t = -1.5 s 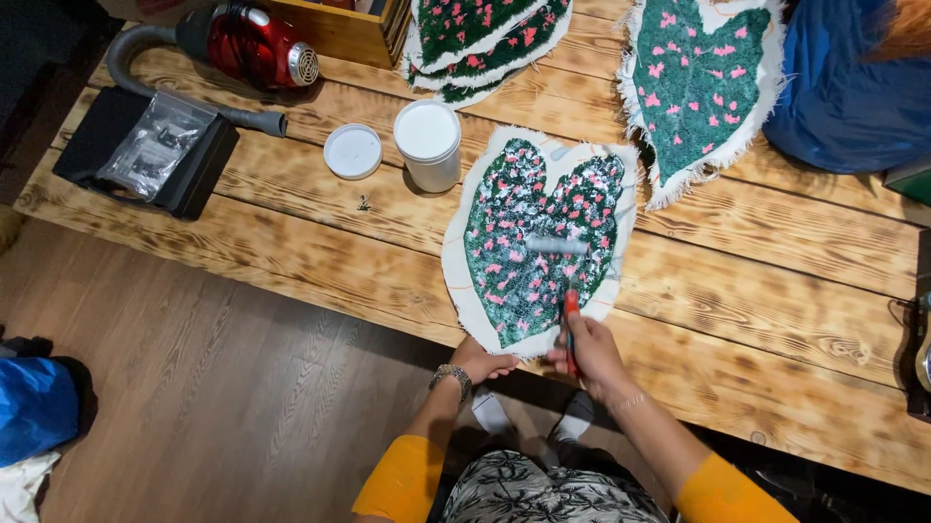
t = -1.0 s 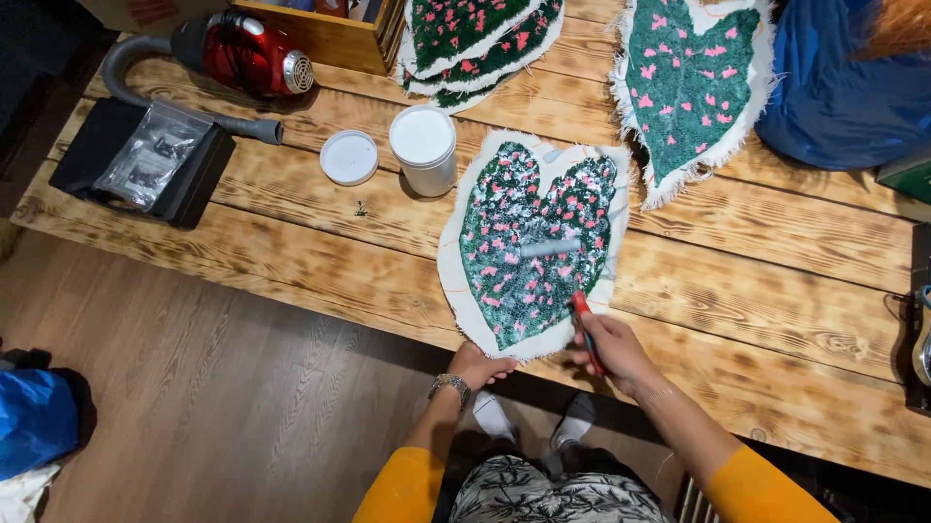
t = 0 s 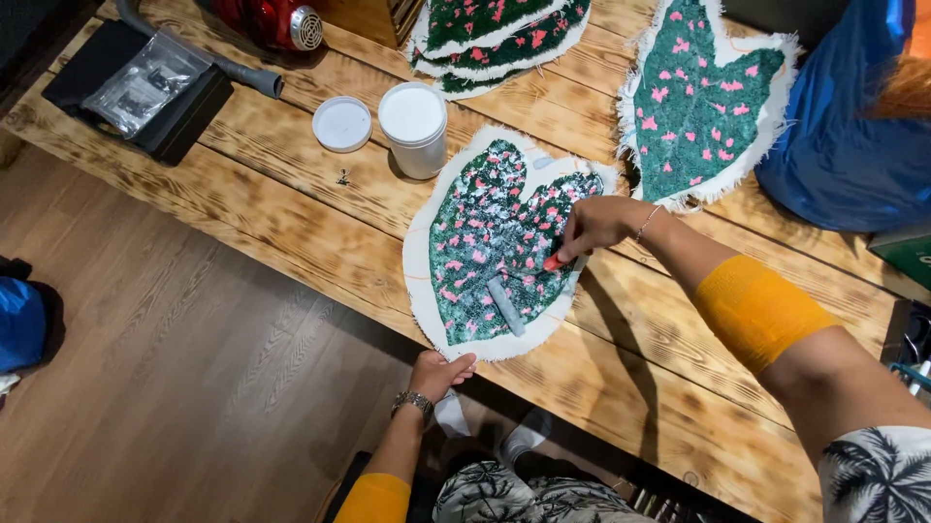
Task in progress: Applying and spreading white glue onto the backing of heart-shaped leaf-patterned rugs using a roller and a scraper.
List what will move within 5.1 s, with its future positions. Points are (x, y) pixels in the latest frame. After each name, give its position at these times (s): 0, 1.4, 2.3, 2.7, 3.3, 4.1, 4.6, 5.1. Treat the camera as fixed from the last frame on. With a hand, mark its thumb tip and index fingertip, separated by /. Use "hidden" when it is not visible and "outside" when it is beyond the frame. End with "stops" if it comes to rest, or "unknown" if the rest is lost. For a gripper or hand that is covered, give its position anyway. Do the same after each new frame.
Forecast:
small paint roller with red handle: (534, 273) (588, 249) (508, 265) (481, 267) (472, 228) (466, 251) (468, 243) (474, 226)
heart-shaped green and pink leaf rug: (499, 244) (517, 252) (523, 267) stops
left hand: (472, 357)/(471, 360) (449, 210)/(449, 203) (444, 234)/(444, 240) (443, 234)/(444, 242) (441, 234)/(442, 239) stops
right hand: (565, 258)/(576, 253) (627, 250)/(621, 248) (513, 303)/(520, 270) (477, 303)/(490, 272) (457, 269)/(478, 247) (457, 292)/(473, 265) (465, 284)/(478, 256) (467, 260)/(480, 236)

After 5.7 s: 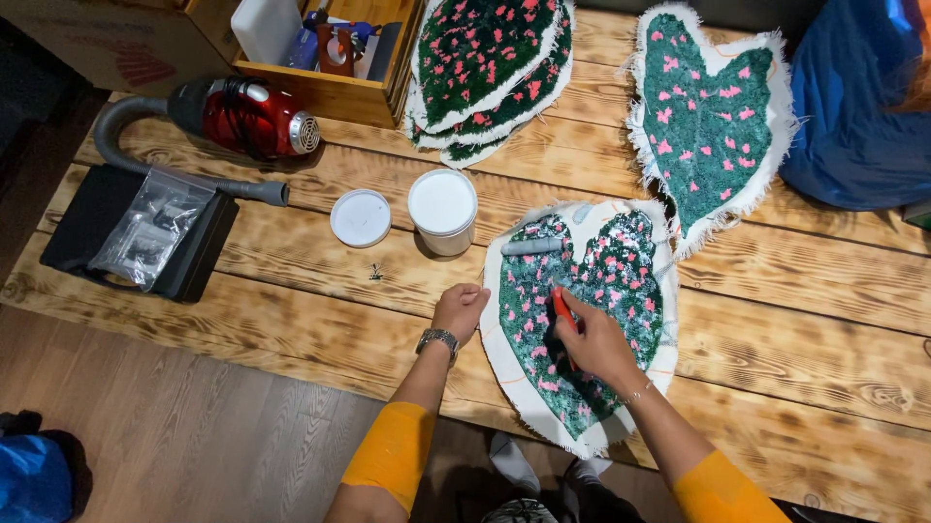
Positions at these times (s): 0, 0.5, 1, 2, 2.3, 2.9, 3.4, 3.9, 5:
small paint roller with red handle: (553, 283) (553, 270) (545, 252) (545, 242) (563, 253) (583, 286) (586, 289) (547, 268) (538, 281)
left hand: (489, 296)/(486, 297) (491, 271)/(488, 272) (487, 253)/(484, 252) (490, 255)/(488, 227) (489, 256)/(485, 227) (487, 252)/(492, 231) (473, 266)/(483, 247) (478, 263)/(488, 244) (486, 282)/(491, 240)
right hand: (559, 319)/(563, 288) (560, 310)/(567, 282) (547, 286)/(551, 260) (548, 273)/(554, 248) (571, 294)/(579, 263) (589, 335)/(597, 299) (590, 338)/(598, 303) (549, 313)/(558, 284) (545, 329)/(551, 298)

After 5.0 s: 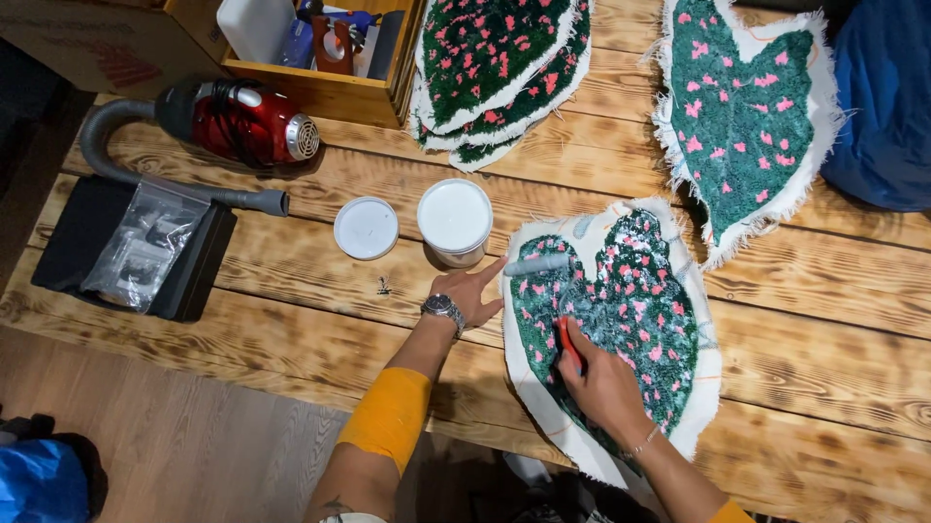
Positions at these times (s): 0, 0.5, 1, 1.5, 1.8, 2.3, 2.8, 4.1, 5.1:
small paint roller with red handle: (559, 308) (568, 287) (588, 311) (599, 318) (645, 377) (660, 317) (690, 312) (656, 304) (648, 265)
left hand: (500, 304)/(505, 257) (500, 303)/(505, 257) (501, 305)/(505, 259) (500, 306)/(505, 258) (495, 306)/(502, 262) (589, 227)/(582, 225) (579, 218)/(571, 214) (621, 206)/(611, 207) (620, 212)/(614, 210)
right hand: (567, 363)/(573, 326) (571, 330)/(578, 296) (599, 359)/(603, 319) (612, 366)/(610, 325) (677, 438)/(679, 398) (703, 352)/(679, 321) (733, 336)/(709, 315) (668, 354)/(665, 325) (679, 292)/(664, 281)

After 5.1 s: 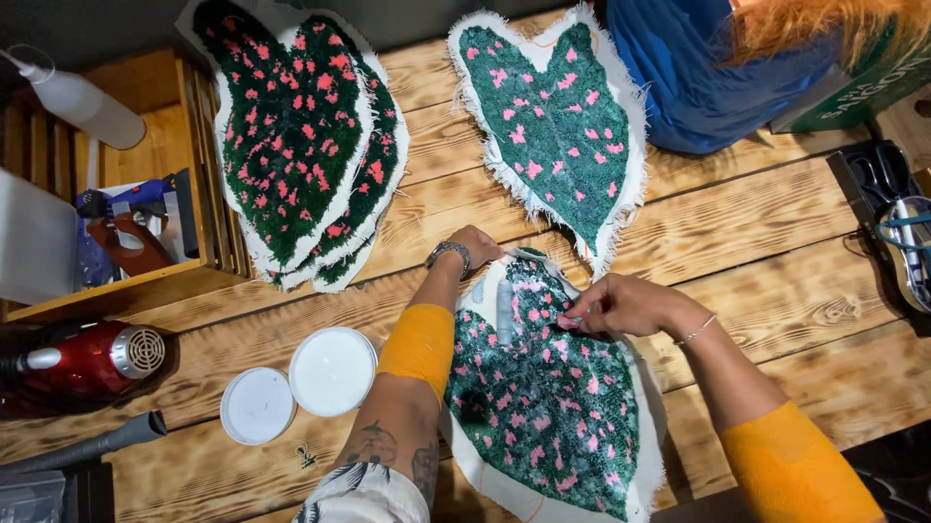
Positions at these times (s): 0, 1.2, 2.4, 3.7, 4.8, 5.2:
small paint roller with red handle: (545, 318) (566, 299) (550, 277) (592, 362) (580, 341) (591, 347)
heart-shaped green and pink leaf rug: (538, 388) (547, 375) (541, 369) (540, 374) (532, 363) (531, 360)
left hand: (502, 256)/(496, 255) (520, 241)/(512, 239) (520, 237)/(512, 238) (514, 235)/(505, 236) (505, 220)/(497, 223) (506, 220)/(499, 224)
right hand: (582, 333)/(566, 325) (603, 312)/(587, 306) (580, 286)/(575, 287) (622, 395)/(617, 391) (607, 376)/(601, 364) (617, 382)/(608, 369)

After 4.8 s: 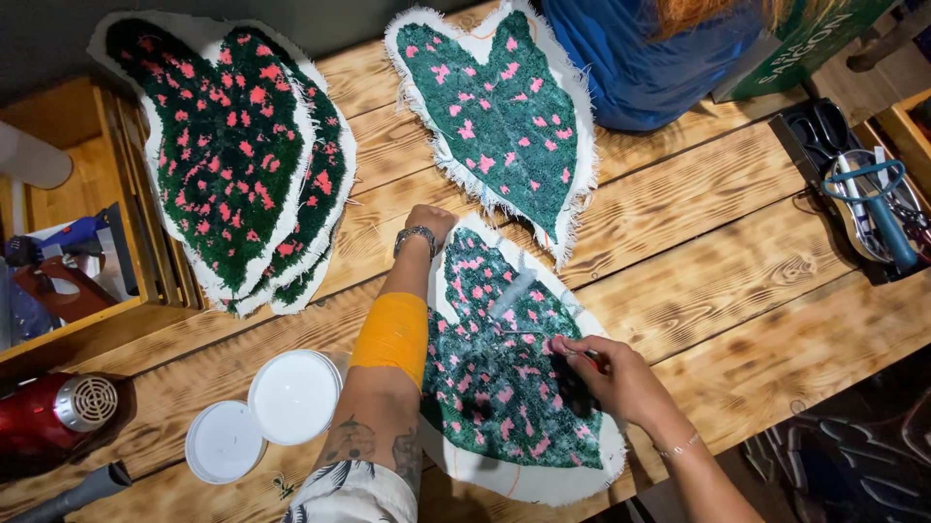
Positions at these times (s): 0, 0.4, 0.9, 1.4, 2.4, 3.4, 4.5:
small paint roller with red handle: (541, 331) (553, 336) (537, 324) (524, 301) (489, 256) (495, 258) (505, 296)
right hand: (571, 362)/(564, 350) (581, 366)/(573, 354) (568, 349)/(557, 338) (554, 321)/(545, 312) (520, 257)/(512, 255) (529, 254)/(521, 257) (539, 311)/(536, 310)

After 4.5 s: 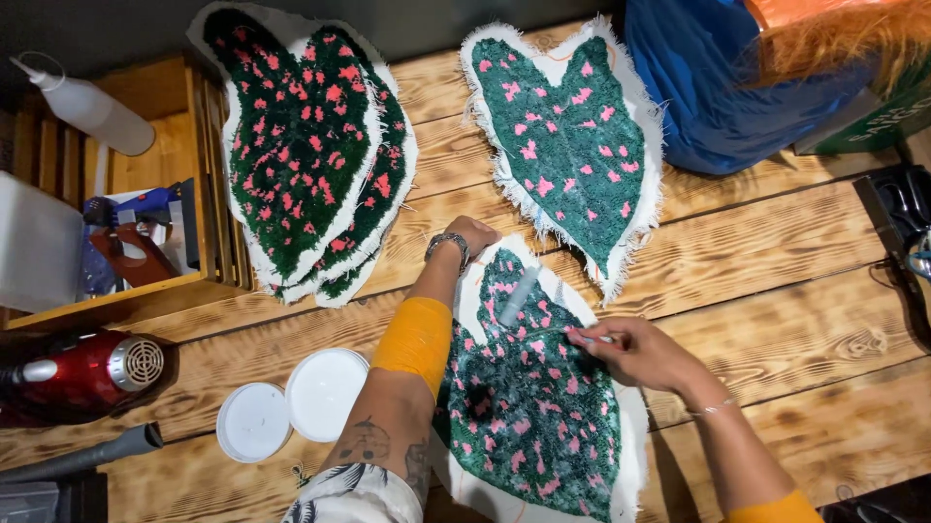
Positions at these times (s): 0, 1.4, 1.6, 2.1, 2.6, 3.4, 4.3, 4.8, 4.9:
small paint roller with red handle: (553, 325) (561, 361) (615, 405) (632, 430) (686, 467) (687, 477) (643, 440) (650, 447) (668, 441)
heart-shaped green and pink leaf rug: (528, 385) (522, 387) (521, 385) (514, 376) (509, 381) (525, 407) stops
left hand: (501, 238)/(491, 239) (498, 236)/(490, 240) (499, 237)/(490, 242) (489, 229)/(483, 237) (489, 223)/(483, 230) outside/(667, 510) outside/(650, 510) stops
right hand: (586, 347)/(582, 346) (595, 390)/(586, 386) (646, 435)/(628, 426) (666, 466)/(659, 450) (731, 506)/(711, 477) (724, 510)/outside (670, 470)/(665, 496) (695, 462)/(704, 486) (713, 444)/(733, 467)

